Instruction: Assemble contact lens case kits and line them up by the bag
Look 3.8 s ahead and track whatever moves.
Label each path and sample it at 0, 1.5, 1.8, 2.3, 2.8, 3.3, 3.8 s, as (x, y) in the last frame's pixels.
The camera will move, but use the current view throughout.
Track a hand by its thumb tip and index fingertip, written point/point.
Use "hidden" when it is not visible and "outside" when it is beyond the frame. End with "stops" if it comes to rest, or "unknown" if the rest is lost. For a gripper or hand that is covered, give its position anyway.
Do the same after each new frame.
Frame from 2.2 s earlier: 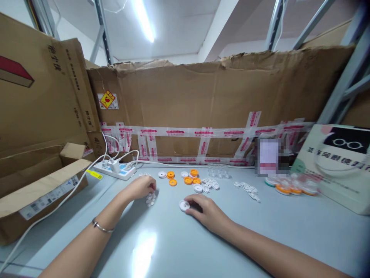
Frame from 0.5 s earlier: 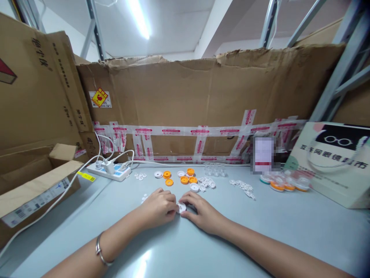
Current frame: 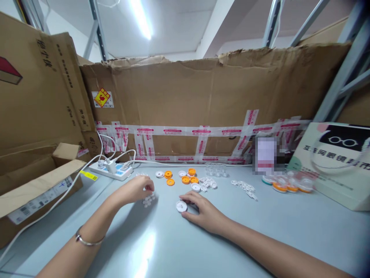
small white gear: hidden (171, 194) (185, 197) (184, 202) (181, 204) (182, 204) hidden
left hand: (151, 192)/(153, 194) (168, 197)/(171, 200) (182, 198)/(185, 200) (182, 213)/(181, 198) (182, 212)/(182, 202) stops
right hand: (184, 214)/(178, 200) (188, 194)/(186, 191) (185, 199)/(182, 198) (187, 203)/(183, 205) (185, 205)/(181, 207) (186, 207)/(181, 208) (187, 208)/(180, 210)

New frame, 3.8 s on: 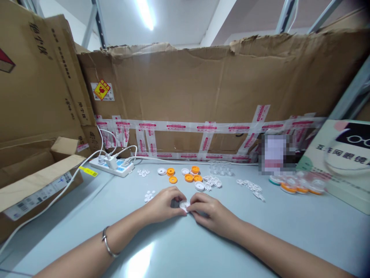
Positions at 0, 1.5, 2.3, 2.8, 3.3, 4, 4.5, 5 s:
white round case lid: (184, 206) (198, 196) (203, 195) (198, 200) (196, 201) (195, 202) (195, 201) (196, 197)
orange round cap: (189, 178) (189, 178) (187, 198) hidden hidden hidden hidden hidden
left hand: (188, 215)/(187, 204) (188, 192)/(192, 186) (186, 198)/(189, 199) (197, 202)/(195, 204) (193, 205)/(194, 207) (193, 206)/(193, 206) (189, 204)/(193, 206) (191, 201)/(194, 205)
right hand: (194, 211)/(187, 212) (197, 204)/(193, 191) (201, 205)/(200, 188) (197, 209)/(200, 200) (196, 209)/(200, 202) (195, 208)/(199, 204) (193, 208)/(200, 200) (193, 206)/(201, 196)

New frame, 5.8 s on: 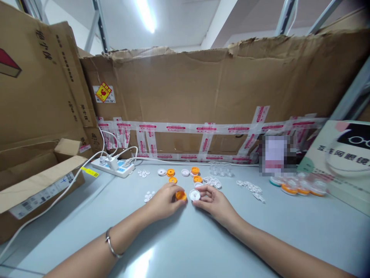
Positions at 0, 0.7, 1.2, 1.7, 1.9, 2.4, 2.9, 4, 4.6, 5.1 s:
orange round cap: (181, 196) (188, 195) (189, 199) (189, 200) (188, 199) (189, 196) (189, 197) (184, 189) (188, 191) (188, 193)
left hand: (184, 201)/(186, 195) (190, 202)/(189, 192) (187, 203)/(194, 196) (187, 206)/(194, 198) (189, 207)/(194, 197) (188, 201)/(195, 193) (186, 200)/(196, 194) (186, 193)/(187, 184) (189, 198)/(190, 187) (190, 199)/(190, 191)
right hand: (193, 203)/(196, 191) (192, 206)/(192, 195) (192, 207)/(191, 192) (191, 208)/(192, 200) (191, 206)/(193, 196) (195, 196)/(194, 195) (195, 195)/(193, 195) (195, 193)/(192, 190) (195, 195)/(193, 192) (194, 196)/(195, 194)

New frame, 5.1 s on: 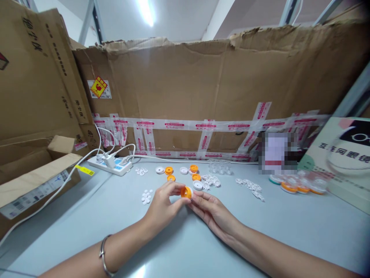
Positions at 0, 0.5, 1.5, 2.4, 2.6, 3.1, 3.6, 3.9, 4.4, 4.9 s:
white round case lid: (190, 192) (189, 193) hidden (189, 193) (188, 195) (183, 207) (186, 214) stops
orange round cap: (186, 193) (185, 195) (182, 196) (172, 207) (174, 211) stops
left hand: (188, 199)/(188, 191) (186, 201)/(187, 194) (186, 201)/(179, 198) (174, 211)/(178, 204) (182, 198)/(187, 195) (179, 198)/(184, 205) (182, 206)/(185, 210) (181, 209)/(184, 212) (182, 209)/(183, 213) (182, 210)/(187, 213)
right hand: (193, 196)/(193, 194) (191, 197)/(189, 196) (187, 195)/(182, 193) (193, 192)/(190, 192) (191, 194)/(187, 194) (185, 203)/(180, 208) (186, 212)/(182, 214) stops

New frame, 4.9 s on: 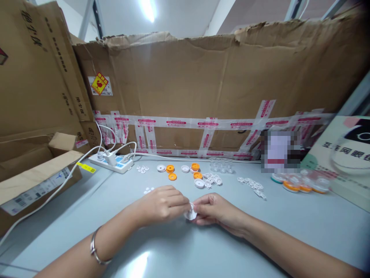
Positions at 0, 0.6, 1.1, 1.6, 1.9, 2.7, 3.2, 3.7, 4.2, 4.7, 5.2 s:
white round case lid: (191, 212) (190, 208) (190, 208) (189, 209) (189, 207) (191, 195) (193, 195) (193, 196) (193, 195) (194, 193) (188, 194)
left hand: (185, 208)/(191, 211) (189, 201)/(188, 204) (190, 202)/(187, 204) (192, 203)/(187, 203) (191, 199)/(188, 202) (191, 203)/(190, 195) (187, 198)/(189, 195) (190, 197)/(191, 200) (189, 196)/(190, 200) (189, 194)/(192, 200) (187, 195)/(182, 189)
right hand: (189, 209)/(186, 212) (188, 204)/(188, 206) (187, 202)/(189, 207) (186, 205)/(189, 208) (186, 202)/(188, 206) (195, 191)/(189, 192) (195, 191)/(193, 194) (193, 195)/(196, 198) (194, 193)/(198, 197) (195, 192)/(198, 196) (190, 198)/(187, 184)

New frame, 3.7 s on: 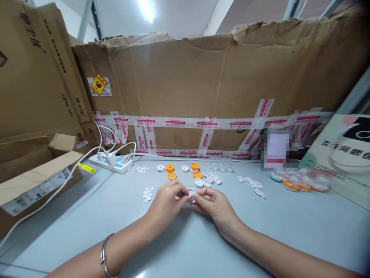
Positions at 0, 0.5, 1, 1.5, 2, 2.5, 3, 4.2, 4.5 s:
orange round cap: (175, 208) (175, 208) (175, 208) (175, 208) (172, 201) (183, 191) (187, 195) (184, 198) (184, 207)
left hand: (189, 196)/(190, 200) (188, 195)/(189, 199) (188, 193)/(191, 199) (186, 194)/(181, 189) (174, 208)/(180, 202) (186, 200)/(186, 187) (187, 201)/(192, 189) (189, 205)/(190, 201) (184, 213)/(189, 211)
right hand: (191, 194)/(195, 197) (193, 192)/(196, 196) (193, 191)/(196, 196) (189, 197)/(186, 184) (191, 195)/(189, 185) (190, 198)/(188, 187) (191, 201)/(187, 187) (190, 201)/(186, 192) (190, 202)/(193, 200)

